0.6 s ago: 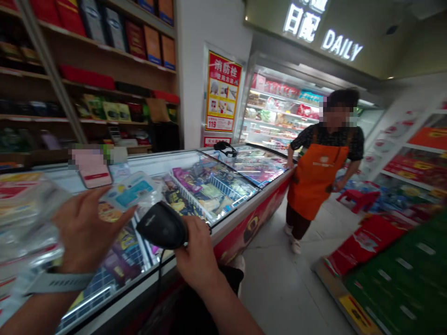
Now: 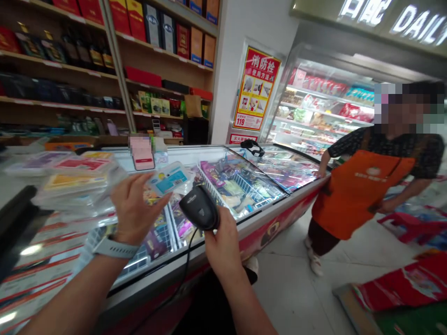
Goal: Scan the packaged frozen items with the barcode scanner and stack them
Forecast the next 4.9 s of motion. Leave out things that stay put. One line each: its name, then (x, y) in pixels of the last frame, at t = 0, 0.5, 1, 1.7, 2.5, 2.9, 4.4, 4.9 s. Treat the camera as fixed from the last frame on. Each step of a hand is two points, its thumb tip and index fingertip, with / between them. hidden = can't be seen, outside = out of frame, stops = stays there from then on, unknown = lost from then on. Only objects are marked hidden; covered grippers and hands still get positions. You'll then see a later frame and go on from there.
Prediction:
black barcode scanner: (200, 208) (195, 208) (195, 211) (198, 213) (198, 214) (197, 215) (205, 213) (194, 218)
blue-label frozen food pack: (168, 181) (165, 179) (165, 182) (158, 176) (26, 158) hidden (24, 158) (24, 158)
purple-label frozen food pack: hidden hidden hidden hidden (172, 182) (172, 182) (176, 181) (164, 190)
left hand: (166, 193)/(150, 174) (163, 192)/(148, 175) (164, 194)/(148, 176) (159, 189)/(142, 169) (43, 159)/outside unknown

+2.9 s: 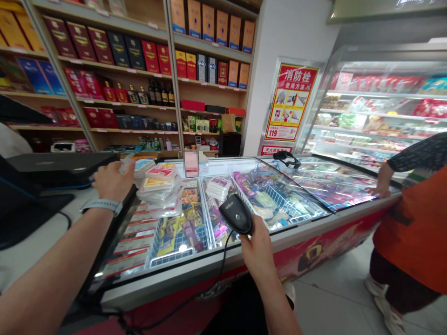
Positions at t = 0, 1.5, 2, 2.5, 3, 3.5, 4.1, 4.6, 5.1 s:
purple-label frozen food pack: (218, 185) (218, 186) (211, 192) (209, 193) (209, 193) (209, 193) (209, 192) (199, 183) (136, 156)

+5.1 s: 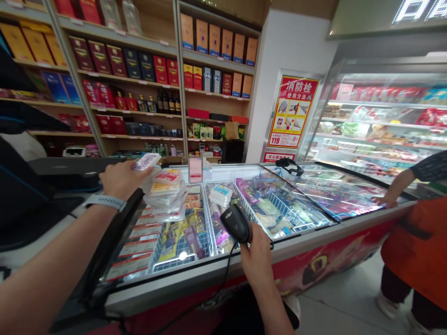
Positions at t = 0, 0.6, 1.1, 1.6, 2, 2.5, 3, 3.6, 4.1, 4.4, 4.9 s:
blue-label frozen food pack: (221, 193) (221, 193) (221, 193) (221, 193) (222, 193) (217, 198) (212, 200) (210, 201) (210, 201) (210, 201) (201, 205)
left hand: (156, 168)/(137, 166) (164, 163)/(151, 156) (218, 194)/(224, 181) (222, 195)/(227, 186) (218, 198)/(217, 190) (217, 208)/(210, 193) (213, 207)/(203, 194) (211, 208)/(202, 195) (211, 208)/(202, 195) (211, 208)/(202, 195) (211, 214)/(207, 200)

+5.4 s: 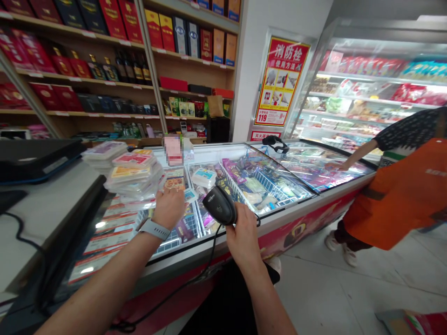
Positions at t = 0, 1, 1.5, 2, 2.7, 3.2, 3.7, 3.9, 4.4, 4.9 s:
blue-label frozen food pack: (204, 175) (204, 175) (205, 176) (191, 179) (186, 180) (188, 180) (188, 180) (188, 180) (188, 180) (181, 181)
left hand: (186, 201)/(183, 197) (206, 177)/(208, 168) (200, 182)/(200, 172) (194, 185)/(183, 171) (193, 187)/(179, 172) (195, 188)/(180, 173) (195, 188)/(180, 173) (195, 188)/(180, 173) (195, 188)/(180, 172) (188, 187)/(173, 179)

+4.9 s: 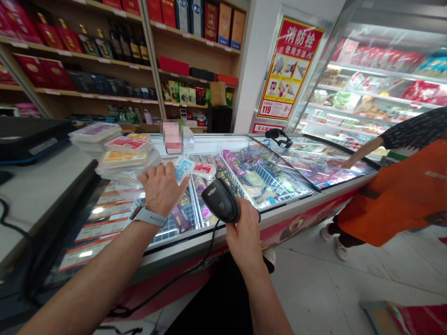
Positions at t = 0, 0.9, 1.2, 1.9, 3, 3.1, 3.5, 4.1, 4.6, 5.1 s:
black barcode scanner: (221, 201) (226, 201) (233, 200) (233, 202) (216, 199) stops
red-label frozen food pack: (203, 169) (203, 169) (203, 169) (204, 171) (183, 170) (183, 170) (183, 172) (184, 171) (183, 171) (174, 171)
left hand: (187, 177)/(172, 168) (196, 180)/(193, 165) (197, 177)/(206, 161) (200, 180)/(196, 166) (193, 182)/(177, 167) (193, 182)/(177, 167) (194, 183)/(177, 167) (194, 183)/(177, 167) (192, 182)/(177, 167) (181, 181)/(166, 165)
right hand: (234, 218)/(229, 201) (239, 217)/(235, 201) (245, 217)/(242, 201) (245, 218)/(242, 202) (229, 214)/(225, 200) stops

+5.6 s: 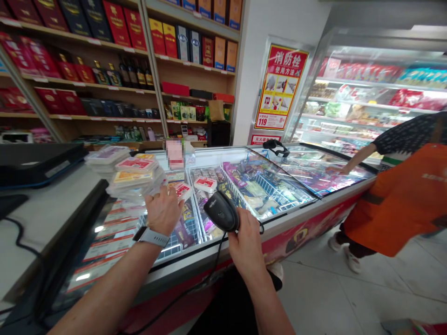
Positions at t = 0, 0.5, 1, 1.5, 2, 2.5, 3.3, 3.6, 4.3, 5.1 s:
black barcode scanner: (221, 211) (226, 212) (231, 213) (228, 213) (220, 215) (219, 215) (218, 215) (219, 215) (220, 216) (230, 216)
red-label frozen food pack: (205, 183) (205, 183) (208, 182) (192, 186) (187, 192) (186, 192) (186, 192) (181, 190) (175, 191) hidden
left hand: (181, 199)/(175, 192) (200, 183)/(208, 174) (208, 183)/(206, 177) (195, 193)/(185, 178) (195, 199)/(183, 186) (193, 199)/(182, 187) (193, 199)/(182, 186) (188, 196)/(176, 183) (181, 197)/(172, 195) (211, 187)/(210, 180)
right hand: (236, 228)/(229, 212) (240, 228)/(235, 212) (246, 232)/(240, 212) (241, 231)/(237, 213) (235, 234)/(228, 215) (233, 231)/(227, 217) (232, 231)/(227, 216) (233, 230)/(227, 216) (236, 232)/(229, 218) (245, 233)/(239, 214)

